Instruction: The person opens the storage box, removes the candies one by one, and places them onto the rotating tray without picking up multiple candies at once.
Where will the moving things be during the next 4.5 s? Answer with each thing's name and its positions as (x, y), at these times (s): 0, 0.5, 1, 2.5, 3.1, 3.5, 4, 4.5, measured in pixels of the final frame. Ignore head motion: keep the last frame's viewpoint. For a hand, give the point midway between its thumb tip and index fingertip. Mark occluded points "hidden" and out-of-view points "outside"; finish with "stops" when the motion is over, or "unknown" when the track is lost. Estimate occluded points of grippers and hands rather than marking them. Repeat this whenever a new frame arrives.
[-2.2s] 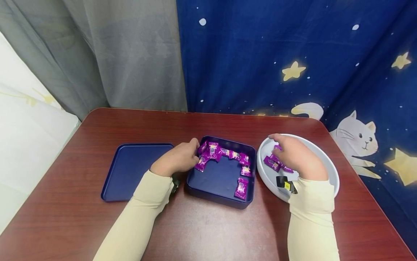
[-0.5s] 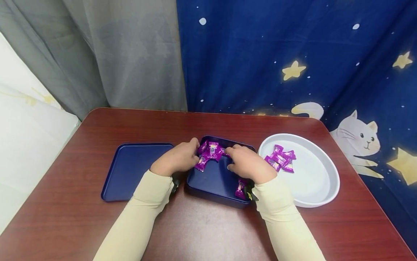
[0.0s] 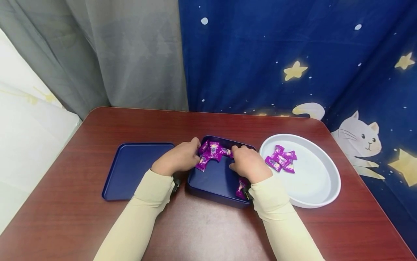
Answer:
purple wrapped candy: hidden hidden hidden (230, 153) (230, 151) (230, 151) (232, 149) (240, 150)
right hand: (229, 159) (232, 159) (233, 157) (227, 148) (227, 149) (227, 149) (230, 146) (238, 148)

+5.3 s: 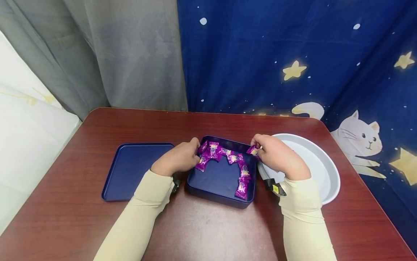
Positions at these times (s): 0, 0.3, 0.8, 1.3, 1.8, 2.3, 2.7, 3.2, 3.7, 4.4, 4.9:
purple wrapped candy: (253, 151) (259, 149) (268, 147) (279, 150) (277, 156) (270, 157) stops
right hand: (253, 149) (258, 149) (266, 146) (277, 149) (278, 154) (279, 153) (279, 151) (266, 147) (238, 151) (226, 158) (227, 161)

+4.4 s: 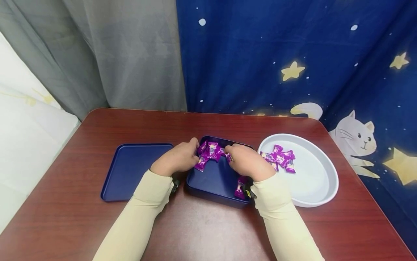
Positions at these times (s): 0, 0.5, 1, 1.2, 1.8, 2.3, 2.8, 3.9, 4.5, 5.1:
purple wrapped candy: (229, 157) (230, 160) (229, 163) (229, 163) (229, 161) (228, 159) (230, 157) (250, 151) (266, 152) (278, 154)
right hand: (225, 157) (225, 160) (225, 162) (225, 162) (226, 158) (224, 157) (224, 156) (247, 149) (265, 148) (277, 154)

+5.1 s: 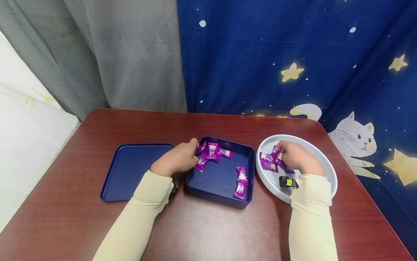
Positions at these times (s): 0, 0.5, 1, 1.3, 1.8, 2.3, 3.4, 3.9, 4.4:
purple wrapped candy: (278, 154) (277, 157) (282, 174) stops
right hand: (277, 155) (276, 154) (274, 154) (270, 150) (250, 150) (228, 158) (227, 167) (226, 167) (224, 168)

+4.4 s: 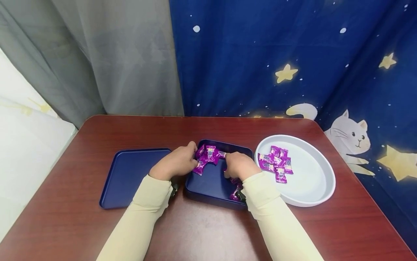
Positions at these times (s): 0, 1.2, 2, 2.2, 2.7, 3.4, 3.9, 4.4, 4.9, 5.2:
purple wrapped candy: (235, 180) (225, 163) (220, 160) (221, 160) (237, 156) (267, 152) (275, 155) (276, 157) (278, 166) (278, 166)
right hand: (223, 170) (222, 163) (216, 159) (218, 158) (234, 157) (266, 151) (271, 154) (273, 157) (273, 156) (271, 152)

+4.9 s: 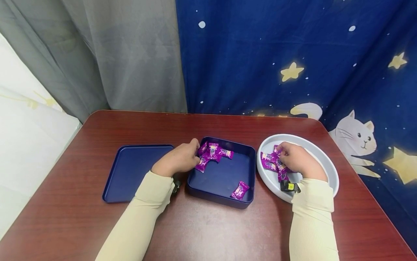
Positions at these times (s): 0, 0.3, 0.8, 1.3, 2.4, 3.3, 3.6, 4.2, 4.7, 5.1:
right hand: (275, 155) (274, 151) (274, 149) (265, 147) (225, 173) (227, 181) (229, 186) (232, 188) (232, 191) (235, 192)

